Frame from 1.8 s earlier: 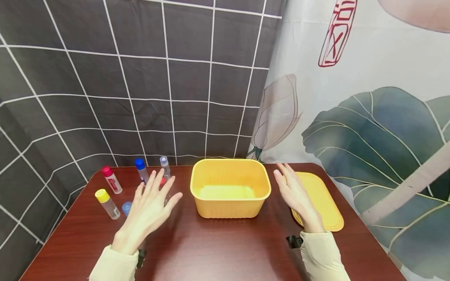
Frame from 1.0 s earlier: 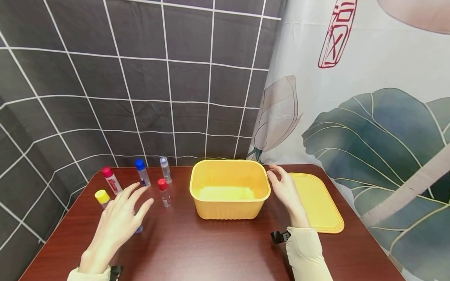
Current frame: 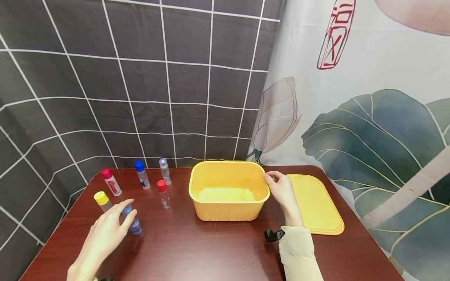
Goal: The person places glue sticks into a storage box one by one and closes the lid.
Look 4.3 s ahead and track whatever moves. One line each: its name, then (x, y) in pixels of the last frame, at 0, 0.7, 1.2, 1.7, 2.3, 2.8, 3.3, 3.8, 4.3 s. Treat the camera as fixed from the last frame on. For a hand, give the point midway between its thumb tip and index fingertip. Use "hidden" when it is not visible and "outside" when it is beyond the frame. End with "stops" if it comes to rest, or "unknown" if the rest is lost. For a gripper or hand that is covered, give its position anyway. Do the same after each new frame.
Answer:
glue stick with light blue cap: (131, 220) (131, 219) (130, 220) (132, 214) (152, 195) (184, 180) (214, 171) (231, 168) (242, 171)
left hand: (137, 208) (133, 211) (134, 211) (135, 203) (155, 183) (190, 169) (223, 161) (243, 161) (253, 167)

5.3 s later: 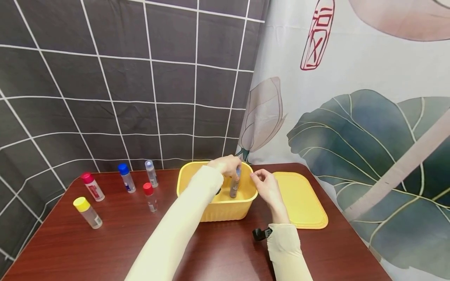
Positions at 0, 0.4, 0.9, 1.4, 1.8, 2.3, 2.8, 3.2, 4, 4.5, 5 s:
left hand: (241, 178) (242, 180) (243, 180) (243, 180) (244, 179) (243, 174) (231, 166) (205, 167) (164, 175) (152, 180) (151, 187)

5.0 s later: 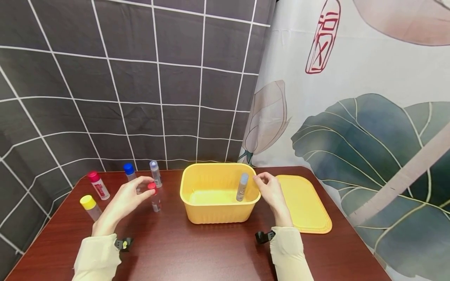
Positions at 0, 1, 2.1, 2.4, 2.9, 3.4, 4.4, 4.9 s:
clear glue stick with red cap: (155, 197) (155, 196) (175, 162) (183, 159) (206, 163) (226, 173) (231, 185) (233, 185)
left hand: (155, 187) (157, 191) (180, 157) (189, 152) (210, 158) (232, 168) (236, 180) (238, 181)

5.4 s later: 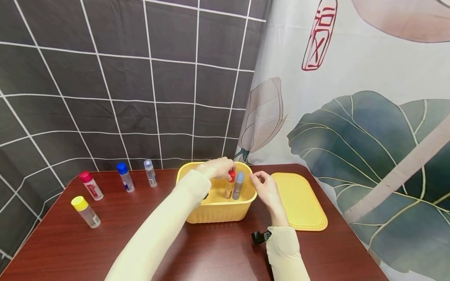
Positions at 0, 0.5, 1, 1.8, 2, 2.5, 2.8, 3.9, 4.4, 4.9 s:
left hand: (234, 179) (234, 180) (228, 176) (191, 171) (176, 174) (141, 183) (126, 187) (87, 197) (84, 201) (85, 203)

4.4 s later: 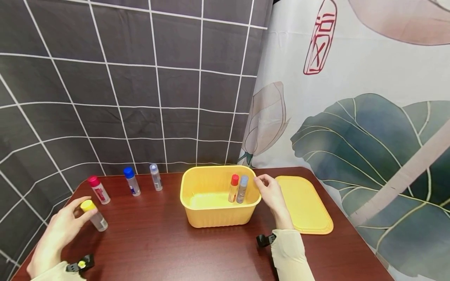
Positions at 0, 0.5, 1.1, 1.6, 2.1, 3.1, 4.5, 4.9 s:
glue stick with yellow cap: (94, 216) (94, 216) (95, 216) (102, 212) (119, 205) (135, 188) (202, 170) (214, 170)
left hand: (93, 204) (93, 205) (93, 205) (101, 202) (118, 196) (135, 180) (208, 164) (221, 165)

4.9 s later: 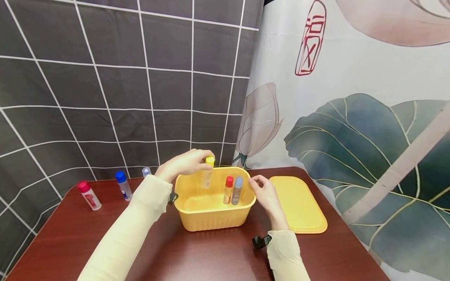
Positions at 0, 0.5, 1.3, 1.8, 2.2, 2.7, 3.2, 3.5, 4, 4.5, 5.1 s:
glue stick with yellow cap: (208, 173) (216, 179) (219, 189) stops
left hand: (214, 167) (223, 174) (225, 182) (225, 184) (225, 184) (225, 184) (225, 181) (221, 175) (197, 170) (163, 173) (121, 178)

